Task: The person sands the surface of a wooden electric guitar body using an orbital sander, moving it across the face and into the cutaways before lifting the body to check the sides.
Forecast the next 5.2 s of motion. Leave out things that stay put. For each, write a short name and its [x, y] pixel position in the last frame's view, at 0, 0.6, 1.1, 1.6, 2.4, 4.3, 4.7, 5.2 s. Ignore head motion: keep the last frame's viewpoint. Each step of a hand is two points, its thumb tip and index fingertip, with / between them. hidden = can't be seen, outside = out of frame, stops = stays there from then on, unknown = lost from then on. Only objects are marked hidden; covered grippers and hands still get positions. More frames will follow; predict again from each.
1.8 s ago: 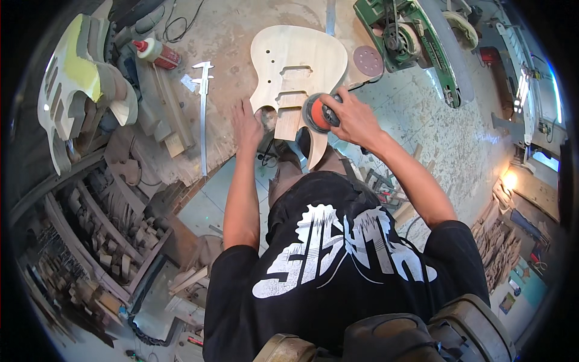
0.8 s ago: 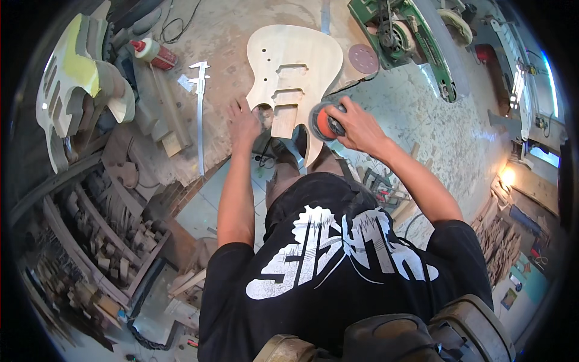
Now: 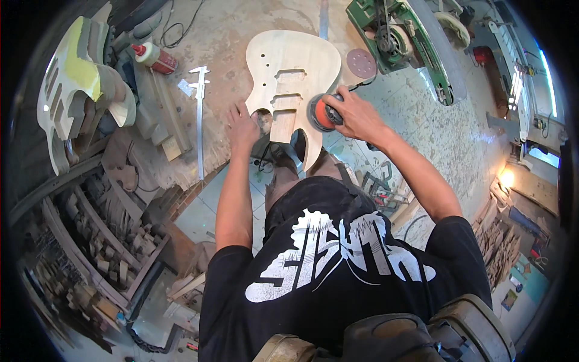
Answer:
orange and black orbital sander: [327, 112] [323, 111] [323, 110] [323, 110] [333, 112] [332, 102] [335, 104] [334, 95]
right hand: [340, 125]/[324, 100] [338, 125]/[321, 99] [338, 122]/[322, 97] [337, 121]/[321, 95] [343, 121]/[331, 96] [343, 111]/[335, 85] [343, 111]/[337, 85] [343, 104]/[337, 78]

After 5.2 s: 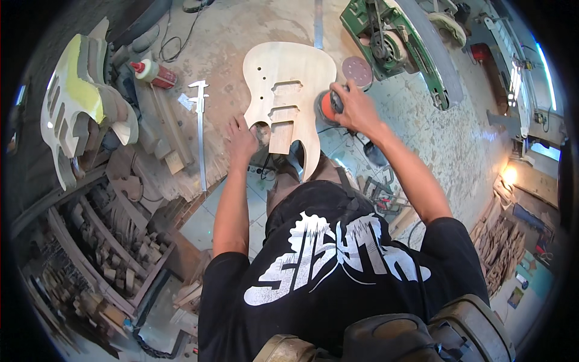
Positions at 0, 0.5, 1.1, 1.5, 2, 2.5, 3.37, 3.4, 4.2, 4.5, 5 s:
orange and black orbital sander: [330, 105] [331, 103] [318, 88] [325, 115] [339, 109] [336, 108] [334, 112] [334, 112] [305, 116] [321, 81] [321, 87]
right hand: [340, 113]/[333, 88] [341, 112]/[334, 85] [329, 93]/[321, 69] [335, 123]/[326, 98] [347, 118]/[342, 92] [344, 117]/[337, 92] [342, 120]/[334, 95] [342, 119]/[334, 94] [317, 126]/[304, 101] [331, 90]/[324, 64] [332, 94]/[323, 69]

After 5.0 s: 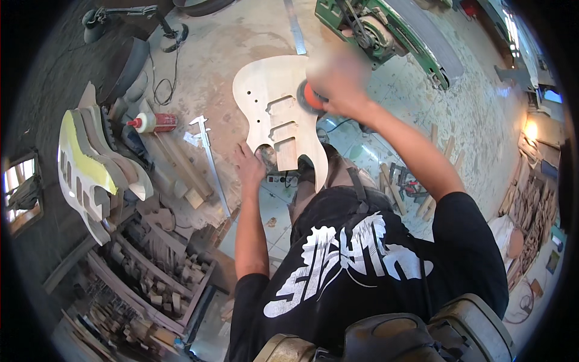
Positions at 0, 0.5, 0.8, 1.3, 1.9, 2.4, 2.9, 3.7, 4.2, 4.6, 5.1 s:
orange and black orbital sander: [314, 95] [356, 141] [369, 141] [366, 146] [342, 120] [335, 103] [334, 101] [336, 97] [333, 85] [328, 79] [314, 73]
left hand: [259, 150]/[242, 140] [271, 132]/[251, 126] [273, 130]/[250, 127] [280, 132]/[255, 133] [256, 120]/[245, 124] stops
right hand: [327, 100]/[311, 77] [368, 150]/[353, 131] [380, 153]/[372, 128] [376, 158]/[371, 131] [351, 131]/[344, 106] [341, 113]/[336, 88] [341, 110]/[338, 84] [341, 106]/[339, 80] [337, 91]/[336, 65] [333, 81]/[331, 55] [322, 74]/[315, 50]

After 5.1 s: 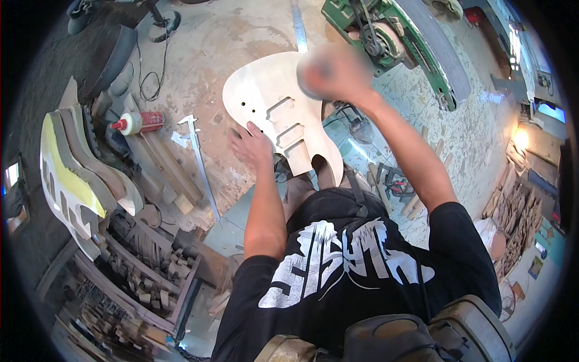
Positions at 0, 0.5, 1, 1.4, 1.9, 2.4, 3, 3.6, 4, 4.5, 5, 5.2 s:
orange and black orbital sander: [316, 77] [304, 76] [315, 78] [334, 84] [334, 84] [333, 75] [332, 65] [320, 59] [315, 57] [310, 49] [329, 83] [343, 106]
right hand: [324, 79]/[319, 52] [311, 74]/[304, 48] [326, 83]/[319, 54] [341, 88]/[340, 64] [339, 87]/[339, 61] [338, 80]/[336, 52] [340, 70]/[337, 41] [328, 61]/[322, 34] [322, 57]/[313, 32] [317, 50]/[303, 26] [338, 90]/[329, 64] [350, 117]/[347, 88]

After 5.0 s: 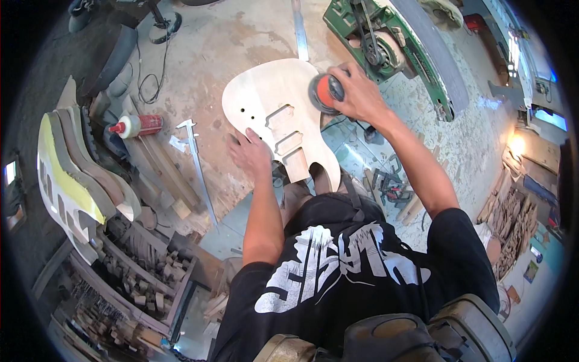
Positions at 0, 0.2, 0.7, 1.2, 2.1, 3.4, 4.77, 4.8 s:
orange and black orbital sander: [327, 91] [341, 114] [333, 119] [330, 118] [335, 113] [337, 103] [338, 96] [336, 95]
right hand: [337, 99]/[328, 72] [347, 125]/[345, 97] [342, 129]/[336, 102] [339, 128]/[333, 102] [341, 123]/[336, 96] [345, 110]/[337, 84] [344, 103]/[337, 77] [342, 102]/[335, 76]

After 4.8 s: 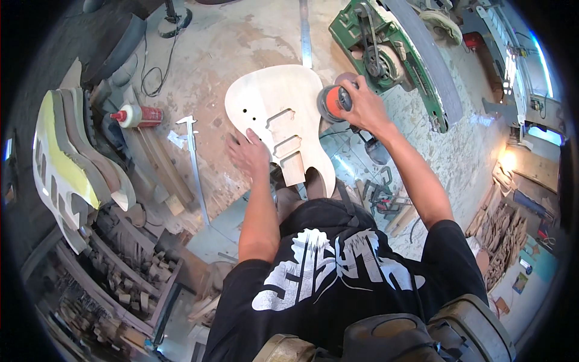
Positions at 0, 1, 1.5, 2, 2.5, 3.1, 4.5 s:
orange and black orbital sander: [337, 102] [343, 93] [335, 146] [340, 153] [332, 139] [362, 179] [303, 106]
right hand: [343, 109]/[337, 84] [349, 101]/[347, 75] [344, 157]/[334, 132] [347, 163]/[340, 138] [342, 151]/[333, 127] [365, 189]/[367, 167] [317, 112]/[300, 90]

